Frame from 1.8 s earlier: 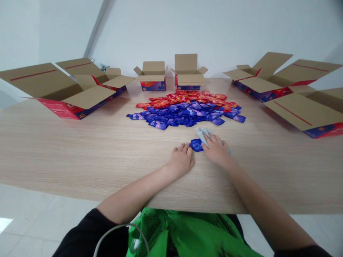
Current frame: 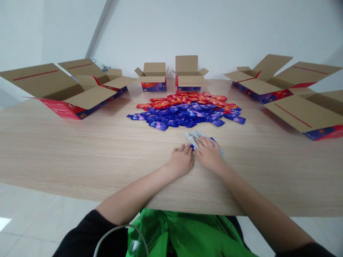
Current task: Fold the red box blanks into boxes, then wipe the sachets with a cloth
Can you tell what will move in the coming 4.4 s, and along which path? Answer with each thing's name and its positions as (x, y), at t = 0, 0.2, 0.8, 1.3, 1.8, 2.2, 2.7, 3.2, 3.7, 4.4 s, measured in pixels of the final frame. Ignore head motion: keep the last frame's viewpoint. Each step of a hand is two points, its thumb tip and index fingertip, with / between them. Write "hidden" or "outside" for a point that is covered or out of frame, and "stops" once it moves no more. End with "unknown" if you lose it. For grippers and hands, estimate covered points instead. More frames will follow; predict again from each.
light blue cloth: (198, 138) (207, 136) (189, 139) (210, 137) (193, 139) (210, 138) (192, 139) (208, 136) (194, 138) (200, 137)
right hand: (196, 147)/(194, 138) (205, 144)/(205, 136) (190, 149)/(184, 141) (207, 144)/(207, 136) (194, 150)/(189, 141) (209, 146)/(209, 137) (193, 150)/(188, 140) (207, 144)/(205, 136) (195, 149)/(190, 140) (198, 146)/(195, 138)

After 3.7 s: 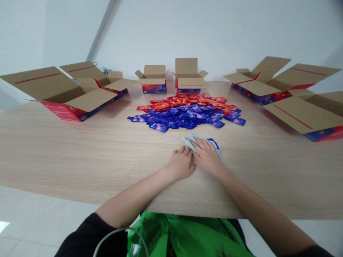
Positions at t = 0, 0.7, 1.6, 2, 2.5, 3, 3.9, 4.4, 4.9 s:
light blue cloth: (194, 140) (200, 138) (207, 139) (191, 141) (210, 138) (197, 140) (198, 141) (206, 138) (207, 138)
right hand: (195, 151)/(191, 142) (199, 148)/(195, 139) (205, 147)/(203, 139) (193, 153)/(188, 143) (207, 146)/(207, 138) (197, 150)/(194, 141) (198, 151)/(195, 141) (203, 147)/(202, 138) (206, 146)/(205, 137)

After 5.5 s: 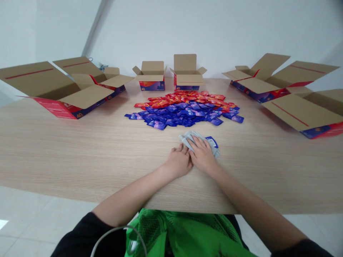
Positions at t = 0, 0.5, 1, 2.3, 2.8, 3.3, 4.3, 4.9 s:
light blue cloth: (191, 138) (208, 135) (190, 139) (204, 137) (192, 138) (203, 136) (207, 136) (195, 138)
right hand: (192, 149)/(188, 139) (206, 142)/(205, 134) (193, 149)/(189, 139) (201, 145)/(201, 136) (191, 149)/(188, 140) (201, 145)/(200, 136) (204, 143)/(205, 135) (195, 149)/(192, 139)

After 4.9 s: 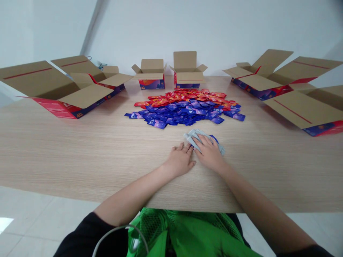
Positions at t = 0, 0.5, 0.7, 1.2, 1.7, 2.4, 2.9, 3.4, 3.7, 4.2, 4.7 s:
light blue cloth: (196, 136) (208, 134) (195, 136) (206, 135) (194, 136) (209, 134) (196, 136) (198, 137) (194, 140) (193, 140) (198, 146)
right hand: (196, 147)/(193, 138) (204, 142)/(205, 134) (196, 147)/(193, 137) (205, 143)/(204, 134) (196, 148)/(192, 138) (205, 142)/(207, 134) (195, 146)/(193, 138) (197, 146)/(194, 139) (195, 147)/(191, 141) (193, 150)/(188, 141) (203, 150)/(199, 147)

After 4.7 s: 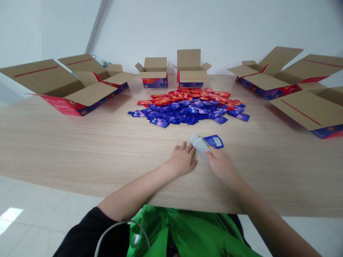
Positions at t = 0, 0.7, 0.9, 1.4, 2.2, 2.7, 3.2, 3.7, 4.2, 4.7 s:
light blue cloth: (200, 145) (200, 145) (194, 140) (209, 146) (200, 140) (199, 139) (197, 139) (200, 138) (210, 136) (201, 137)
right hand: (206, 149)/(201, 146) (204, 151)/(201, 147) (199, 147)/(195, 140) (214, 146)/(210, 146) (204, 150)/(200, 140) (196, 148)/(200, 139) (197, 150)/(193, 138) (197, 149)/(195, 137) (205, 144)/(206, 133) (199, 148)/(196, 137)

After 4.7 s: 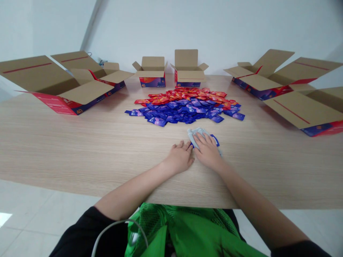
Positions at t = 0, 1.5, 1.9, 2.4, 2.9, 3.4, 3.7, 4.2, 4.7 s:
light blue cloth: (198, 136) (204, 134) (195, 136) (207, 135) (207, 136) (195, 137) (204, 137) (211, 136) (196, 137)
right hand: (197, 147)/(194, 136) (201, 143)/(200, 132) (194, 148)/(191, 136) (205, 144)/(204, 133) (204, 146)/(205, 135) (193, 150)/(190, 137) (199, 147)/(200, 136) (204, 145)/(209, 135) (192, 150)/(192, 137)

